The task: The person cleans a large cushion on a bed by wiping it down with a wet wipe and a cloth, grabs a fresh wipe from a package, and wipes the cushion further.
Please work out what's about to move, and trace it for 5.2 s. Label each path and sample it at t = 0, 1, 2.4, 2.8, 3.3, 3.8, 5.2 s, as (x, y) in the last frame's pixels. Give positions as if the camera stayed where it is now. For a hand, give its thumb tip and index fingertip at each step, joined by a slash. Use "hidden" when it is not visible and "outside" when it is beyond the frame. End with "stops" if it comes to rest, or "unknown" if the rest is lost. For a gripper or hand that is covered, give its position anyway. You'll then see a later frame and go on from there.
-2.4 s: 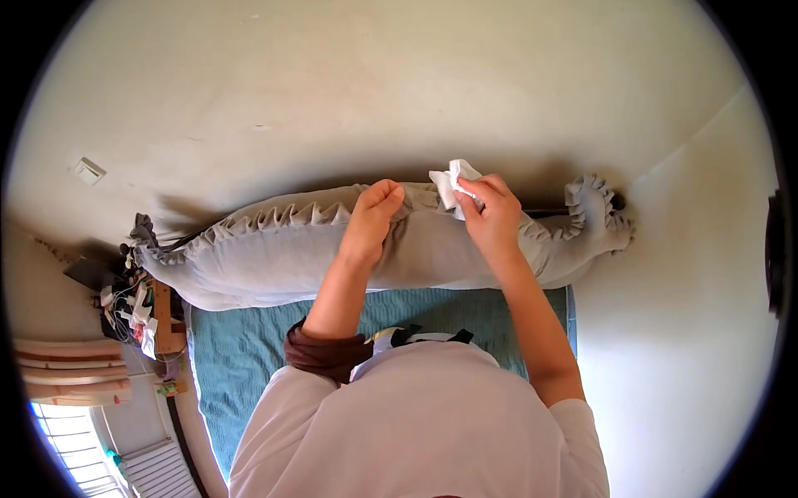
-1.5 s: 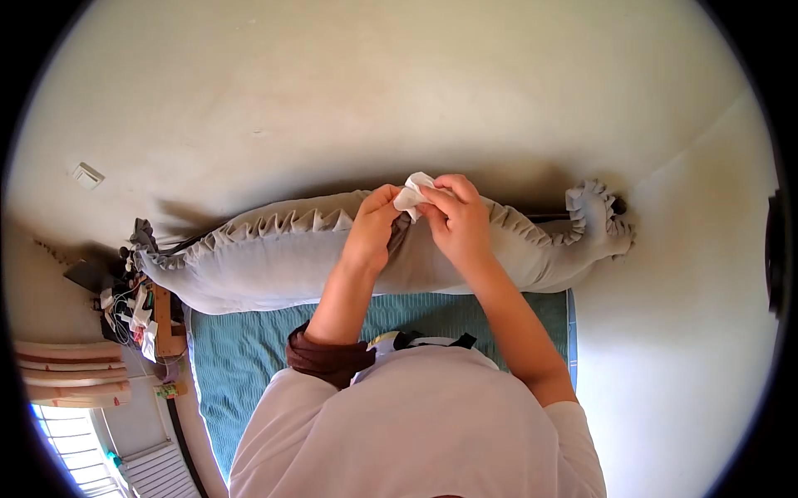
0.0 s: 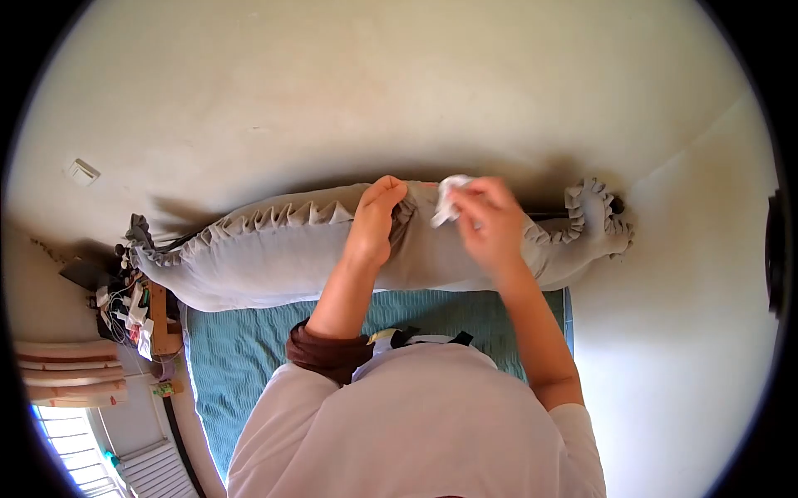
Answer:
white wet wipe: (449, 198) (448, 178) (465, 186) (469, 184) (485, 226) (482, 202) (526, 200)
left hand: (400, 186)/(407, 193) (436, 186)/(440, 189) (423, 174)/(433, 182) (430, 176)/(438, 181) (467, 199)/(462, 197) (464, 197)/(457, 197) (109, 165)/(99, 165)
right hand: (466, 203)/(461, 191) (461, 192)/(456, 176) (472, 189)/(475, 179) (479, 187)/(482, 179) (492, 217)/(495, 207) (488, 200)/(486, 191) (532, 195)/(531, 189)

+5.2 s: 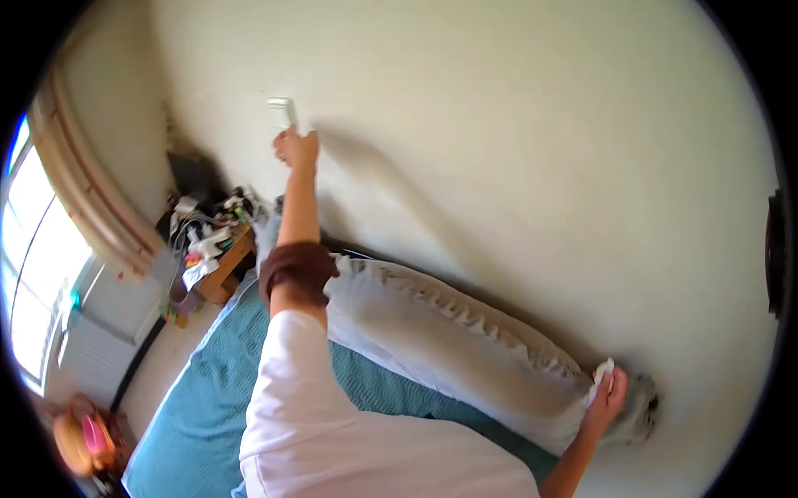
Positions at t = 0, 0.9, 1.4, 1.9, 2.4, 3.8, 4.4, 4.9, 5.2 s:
white wet wipe: (601, 376) (567, 362) (587, 368) (583, 373) (585, 371) (585, 360) (589, 363) (608, 386) (596, 365)
left hand: (311, 134)/(299, 124) (560, 357)/(559, 357) (558, 356)/(558, 356) (574, 368)/(574, 367) (572, 356)/(573, 359) (577, 367)/(574, 365) (575, 365)/(583, 357) (580, 375)/(589, 369) (581, 373)/(586, 372)
right hand: (607, 374)/(608, 369) (573, 364)/(573, 360) (586, 376)/(590, 371) (590, 385)/(600, 375) (582, 379)/(586, 372) (582, 376)/(593, 367) (588, 379)/(596, 371) (605, 398)/(615, 391) (596, 377)/(600, 373)

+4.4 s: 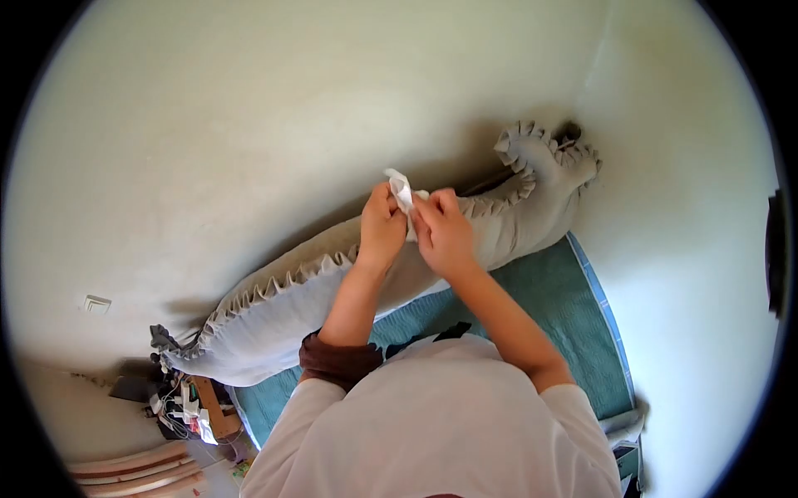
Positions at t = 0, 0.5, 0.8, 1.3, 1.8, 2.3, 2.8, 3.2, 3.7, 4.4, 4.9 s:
white wet wipe: (401, 194) (461, 183) (429, 179) (442, 184) (415, 197) (421, 195) (444, 207) (463, 194) (427, 208) (445, 208) (464, 198)
left hand: (402, 206)/(402, 190) (419, 207)/(423, 192) (420, 204)/(426, 196) (415, 197)/(427, 190) (412, 195)/(424, 188) (416, 207)/(417, 199) (406, 202)/(414, 199) (408, 203)/(414, 199) (409, 200)/(415, 197) (433, 194)/(429, 195) (429, 198)/(432, 202)
right hand: (421, 206)/(420, 192) (471, 196)/(477, 178) (445, 187)/(445, 179) (443, 191)/(443, 172) (436, 203)/(432, 191) (440, 211)/(439, 199) (455, 217)/(445, 204) (464, 205)/(459, 198) (458, 211)/(450, 200) (472, 214)/(467, 194) (471, 208)/(460, 190)

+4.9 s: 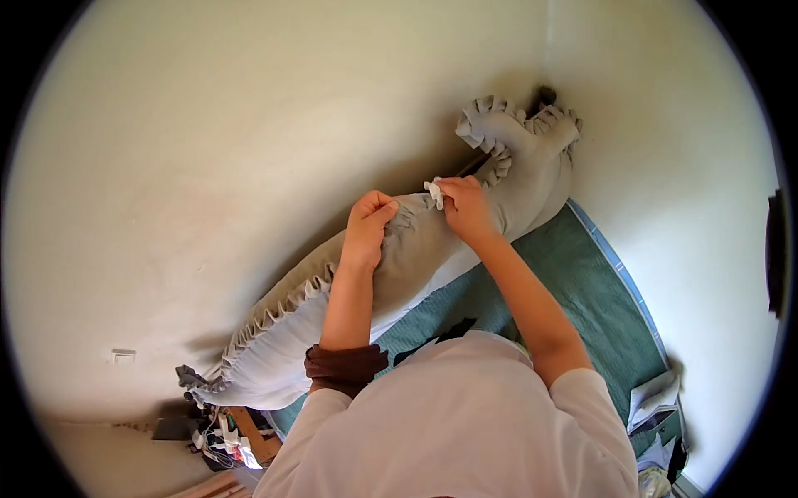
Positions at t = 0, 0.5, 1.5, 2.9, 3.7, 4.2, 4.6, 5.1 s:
white wet wipe: (434, 193) (433, 210) (424, 200) (458, 193) (466, 183) (447, 190) (451, 184) (509, 186)
left hand: (395, 203)/(399, 206) (393, 201)/(397, 203) (415, 194)/(418, 194) (429, 196)/(431, 193) (426, 198)/(434, 186) (418, 199)/(425, 183) (422, 193)/(427, 177) (455, 198)/(448, 186)
right hand: (443, 202)/(428, 186) (450, 216)/(437, 203) (445, 203)/(437, 187) (463, 200)/(457, 188) (476, 196)/(472, 181) (451, 202)/(445, 188) (458, 203)/(450, 189) (515, 196)/(515, 185)

